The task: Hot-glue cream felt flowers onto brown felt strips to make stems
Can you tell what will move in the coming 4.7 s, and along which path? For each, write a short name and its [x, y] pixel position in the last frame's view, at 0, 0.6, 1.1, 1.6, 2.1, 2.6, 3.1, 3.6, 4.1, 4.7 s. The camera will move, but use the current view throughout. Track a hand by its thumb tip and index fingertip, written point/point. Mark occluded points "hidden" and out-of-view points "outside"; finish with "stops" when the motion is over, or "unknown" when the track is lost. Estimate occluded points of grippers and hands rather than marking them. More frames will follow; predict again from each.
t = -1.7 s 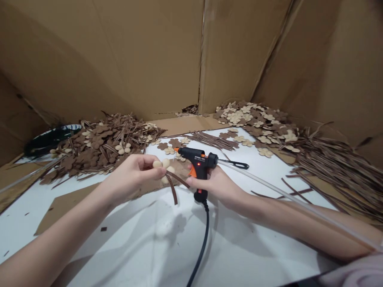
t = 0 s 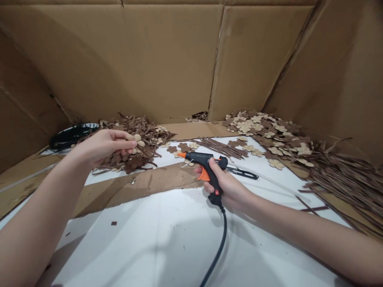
black and orange hot glue gun: [208, 164] [208, 168] [208, 168] [214, 164] [226, 168] [227, 170] [227, 173] [225, 187] [225, 196] [227, 199]
cream felt flower with brown back: [172, 149] [172, 149] [172, 149] [172, 149] [172, 149] [174, 160] [179, 179] [180, 184] [181, 187] [182, 189]
left hand: [139, 146]/[136, 146] [135, 144]/[137, 138] [124, 142]/[125, 137] [124, 126]/[120, 126] [159, 141]/[161, 139] [174, 149]/[172, 145] [178, 178]/[180, 179] [181, 185]/[182, 191] [181, 186]/[183, 193] [180, 184]/[182, 200]
right hand: [210, 156]/[196, 172] [206, 163]/[199, 175] [207, 166]/[201, 181] [211, 163]/[202, 177] [222, 166]/[213, 178] [223, 167]/[213, 180] [224, 171]/[213, 185] [219, 187]/[212, 206] [214, 198]/[215, 209] [214, 203]/[217, 213]

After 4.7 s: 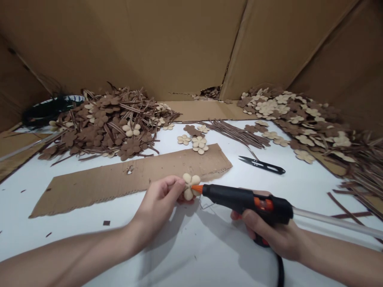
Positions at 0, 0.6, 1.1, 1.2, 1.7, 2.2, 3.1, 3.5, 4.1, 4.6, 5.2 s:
black and orange hot glue gun: [253, 203] [253, 204] [253, 204] [253, 204] [249, 209] [259, 192] [278, 158] [297, 160] [316, 161] [320, 152] [315, 150]
cream felt flower with brown back: [190, 186] [190, 187] [190, 187] [190, 187] [190, 186] [188, 183] [245, 182] [256, 190] [270, 194] [265, 178] [262, 174]
brown felt strip: hidden hidden hidden hidden hidden hidden hidden hidden hidden [230, 108] [221, 85]
left hand: [189, 179]/[190, 199] [189, 179]/[190, 200] [188, 178]/[191, 199] [187, 178]/[190, 198] [190, 180]/[190, 199] [186, 176]/[185, 195] [205, 136]/[197, 147] [203, 100]/[194, 113] [221, 126]/[219, 122] [219, 106]/[216, 109] [213, 73]/[217, 75]
right hand: [237, 208]/[236, 216] [235, 209]/[240, 220] [239, 209]/[242, 221] [238, 209]/[240, 221] [230, 214]/[237, 223] unknown

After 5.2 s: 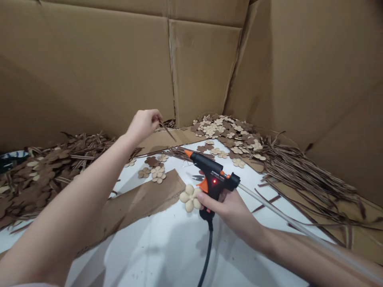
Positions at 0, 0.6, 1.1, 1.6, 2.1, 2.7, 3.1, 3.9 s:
black and orange hot glue gun: [214, 172] [211, 186] [203, 182] stops
cream felt flower with brown back: [191, 198] [187, 221] [183, 212] [182, 212] [185, 210] stops
brown felt strip: [166, 128] [140, 199] [136, 218] [137, 221] [135, 205] [143, 216] [141, 214] [138, 210]
left hand: [155, 122]/[161, 122] [123, 197]/[123, 198] [129, 209]/[130, 205] [137, 218]/[135, 206] [137, 199]/[134, 200] [144, 211]/[143, 208] [146, 206]/[142, 209] [139, 200]/[135, 210]
right hand: [196, 191]/[198, 204] [194, 212]/[196, 228] [188, 205]/[188, 210] [187, 207]/[186, 209] [185, 206]/[187, 196] [187, 205]/[191, 192] stops

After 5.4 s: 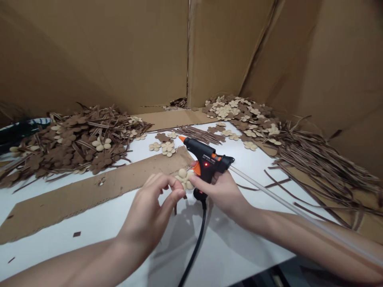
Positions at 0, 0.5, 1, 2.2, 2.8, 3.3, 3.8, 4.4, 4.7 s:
black and orange hot glue gun: [205, 157] [205, 159] [205, 160] [205, 162] [205, 162] [205, 165] [205, 165] [205, 162] [203, 163]
cream felt flower with brown back: [185, 179] [184, 181] [185, 182] [182, 183] stops
brown felt strip: [176, 206] [179, 208] [184, 206] [184, 205] [186, 204] [186, 207] [186, 207] [186, 202] [185, 204]
left hand: [182, 187]/[179, 198] [182, 187]/[183, 192] [182, 185]/[180, 190] [181, 185]/[173, 179] [176, 178]/[177, 170] [161, 171]/[160, 190] [148, 154]/[149, 165] [140, 149]/[130, 164] [177, 179]/[169, 196]
right hand: [190, 174]/[191, 168] [189, 176]/[189, 177] [190, 176]/[190, 174] [189, 180]/[190, 172] [189, 179]/[189, 173] [187, 180]/[188, 174] stops

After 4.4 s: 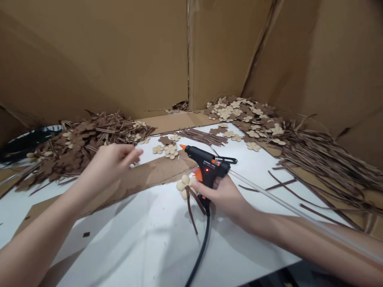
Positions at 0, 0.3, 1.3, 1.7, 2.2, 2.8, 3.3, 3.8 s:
cream felt flower with brown back: [186, 186] [185, 187] [185, 187] [182, 187] [166, 177] [152, 168] [143, 162] [73, 99]
brown felt strip: [189, 203] [188, 205] [190, 209] [189, 207] [171, 193] [156, 182] [148, 175] [88, 110]
left hand: [144, 152]/[135, 167] [179, 181]/[173, 198] [186, 188]/[182, 204] [187, 190]/[175, 205] unknown
right hand: [191, 182]/[193, 177] [191, 183]/[192, 178] [190, 191]/[189, 184] [189, 193]/[191, 190] [192, 191]/[194, 187] [192, 188]/[194, 181] stops

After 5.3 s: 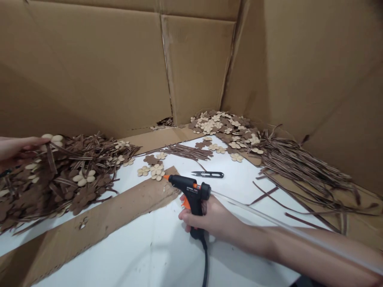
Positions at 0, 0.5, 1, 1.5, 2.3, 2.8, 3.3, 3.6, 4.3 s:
black and orange hot glue gun: [191, 190] [198, 187] [197, 189] [198, 188] [198, 187] [196, 193] [193, 202] stops
cream felt flower: [144, 171] [144, 171] [144, 171] [144, 171] [141, 172] [150, 208] [150, 209] stops
right hand: [180, 215]/[183, 205] [182, 208]/[185, 201] [182, 210]/[186, 201] [182, 202]/[185, 203] [183, 199]/[187, 208] [185, 203]/[186, 218] [182, 213]/[188, 229] [181, 214]/[187, 230] [180, 213]/[190, 232]

